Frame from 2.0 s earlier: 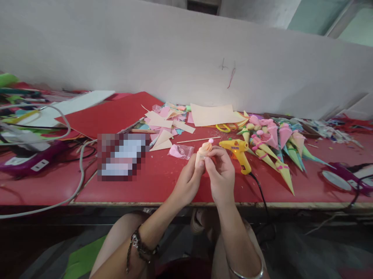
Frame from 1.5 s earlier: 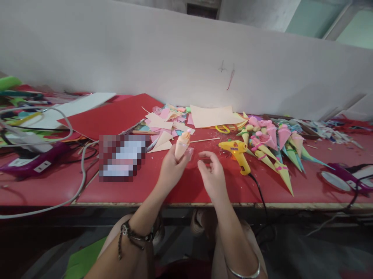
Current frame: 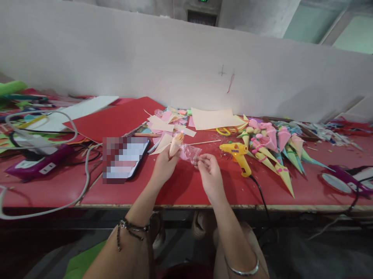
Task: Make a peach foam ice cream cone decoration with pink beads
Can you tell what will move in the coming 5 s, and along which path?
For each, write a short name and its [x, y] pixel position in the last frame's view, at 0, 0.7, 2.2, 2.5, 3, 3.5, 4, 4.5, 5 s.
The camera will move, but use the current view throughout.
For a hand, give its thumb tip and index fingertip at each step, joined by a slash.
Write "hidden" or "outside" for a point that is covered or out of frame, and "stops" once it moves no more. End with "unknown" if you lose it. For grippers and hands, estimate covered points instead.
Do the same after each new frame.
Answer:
peach foam ice cream cone: [176, 144] [177, 144] [182, 145] [179, 144] [186, 148] [196, 153] [195, 152] [196, 153] [199, 154]
small clear bag with pink contents: [189, 153] [195, 153] [196, 157] [198, 157] [202, 161] [209, 168] stops
left hand: [180, 151]/[180, 153] [184, 150]/[183, 152] [193, 153]/[194, 147] [191, 153]/[191, 147] [197, 157]/[197, 153] [205, 163]/[207, 161] [204, 161]/[206, 161] [205, 163]/[207, 167] [205, 166]/[206, 171]
right hand: [200, 161]/[201, 158] [205, 159]/[201, 156] [201, 164]/[198, 167] [215, 156]/[214, 158] [219, 155]/[213, 151] [218, 155]/[214, 153] [216, 155]/[216, 151] [213, 156]/[210, 154] [210, 157]/[206, 155]

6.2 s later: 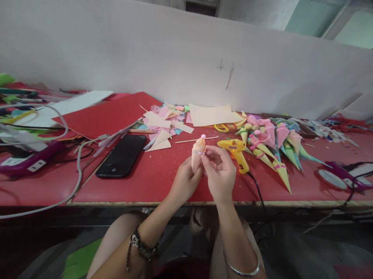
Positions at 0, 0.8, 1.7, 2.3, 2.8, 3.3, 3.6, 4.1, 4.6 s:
peach foam ice cream cone: [198, 152] [198, 152] [197, 151] [175, 141] [169, 140] [170, 140] [173, 141] [171, 140] [167, 138]
small clear bag with pink contents: [205, 168] [205, 169] [205, 170] [194, 158] [190, 150] [190, 153] [194, 154] [193, 156] [191, 157]
left hand: [202, 165]/[207, 168] [202, 165]/[204, 170] [201, 166]/[206, 169] [185, 150]/[188, 147] [180, 147]/[182, 140] [181, 149]/[186, 143] [181, 149]/[187, 144] [183, 150]/[186, 144] [184, 147]/[184, 158]
right hand: [205, 155]/[205, 150] [208, 156]/[206, 157] [206, 155]/[206, 153] [209, 155]/[206, 153] [202, 156]/[200, 154] [199, 158]/[193, 158] [198, 163]/[192, 158] [195, 161]/[188, 158] [197, 165]/[183, 162]

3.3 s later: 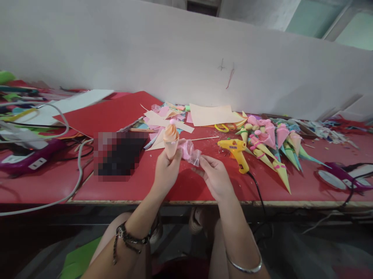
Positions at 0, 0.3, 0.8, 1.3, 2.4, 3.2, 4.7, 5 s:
peach foam ice cream cone: [171, 139] [173, 140] [172, 139] [168, 137] [167, 140] [162, 140] [166, 141] [166, 141]
left hand: [181, 148]/[186, 142] [182, 149]/[187, 143] [183, 149]/[187, 143] [185, 146]/[184, 157] [185, 146]/[179, 165] [181, 144]/[176, 157] [183, 147]/[179, 157] [184, 147]/[180, 157]
right hand: [199, 157]/[194, 157] [198, 162]/[192, 158] [195, 161]/[188, 157] [197, 165]/[184, 162] [192, 162]/[188, 162] [208, 153]/[207, 155] [227, 148]/[223, 161] [217, 150]/[216, 149]

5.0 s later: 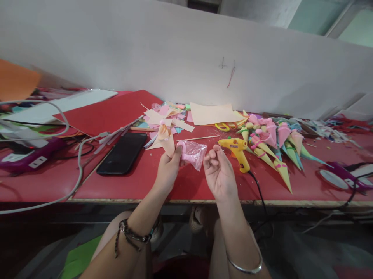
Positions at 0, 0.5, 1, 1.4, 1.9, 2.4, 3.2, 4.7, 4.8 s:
right hand: [217, 149]/[216, 148] [221, 148]/[216, 148] [222, 150]/[221, 160] [219, 153]/[216, 149] [228, 150]/[215, 152] [214, 161]/[217, 150] [216, 150]/[216, 151] [212, 153]/[211, 147] [208, 155]/[208, 148]

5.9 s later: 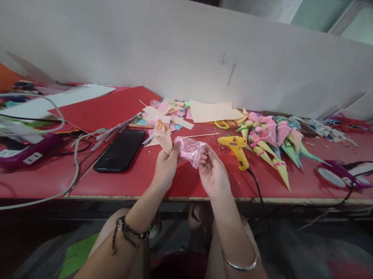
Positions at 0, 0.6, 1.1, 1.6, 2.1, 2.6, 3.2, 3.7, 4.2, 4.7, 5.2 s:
peach foam ice cream cone: [163, 136] [163, 136] [163, 137] [163, 137] [163, 137] [164, 137] [164, 137] [169, 138] [173, 137] [191, 146] [206, 157]
small clear bag with pink contents: [191, 150] [191, 150] [191, 150] [190, 151] [190, 151] [191, 151] [192, 151] [194, 154] [197, 146] stops
left hand: [183, 143]/[178, 153] [183, 142]/[178, 153] [183, 142]/[180, 152] [182, 142]/[179, 152] [182, 142]/[179, 152] [182, 142]/[178, 154] [183, 142]/[178, 154] [185, 145]/[181, 156] [184, 149]/[185, 143] [202, 157]/[202, 159] [207, 166]/[206, 167]
right hand: [207, 151]/[206, 146] [206, 154]/[207, 145] [205, 153]/[204, 145] [203, 156]/[203, 144] [217, 149]/[204, 144] [216, 152]/[207, 150] [208, 154]/[210, 147] [210, 152]/[210, 146] [219, 146]/[216, 150] [224, 150]/[210, 146] [226, 148]/[211, 141]

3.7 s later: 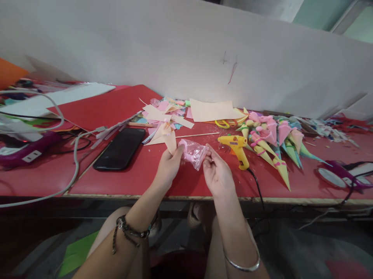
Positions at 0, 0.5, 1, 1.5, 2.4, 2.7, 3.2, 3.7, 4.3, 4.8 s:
peach foam ice cream cone: [169, 137] [173, 136] [191, 145] [206, 156] [183, 141] [183, 141] [186, 142] [197, 147] [199, 148] [200, 146]
small clear bag with pink contents: [194, 153] [189, 145] stops
left hand: [186, 144]/[182, 155] [184, 148]/[185, 143] [202, 156]/[202, 158] [207, 165]/[207, 167] [198, 150]/[195, 160] [198, 152]/[197, 157] [200, 156]/[198, 158] [206, 163]/[202, 165] [207, 169]/[199, 172] [201, 150]/[198, 169]
right hand: [210, 151]/[210, 145] [219, 146]/[217, 149] [224, 149]/[211, 145] [226, 147]/[211, 140] [204, 151]/[199, 151] [210, 149]/[210, 149] [211, 148]/[209, 147] [212, 148]/[211, 144] [206, 151]/[202, 147] [210, 149]/[204, 146]

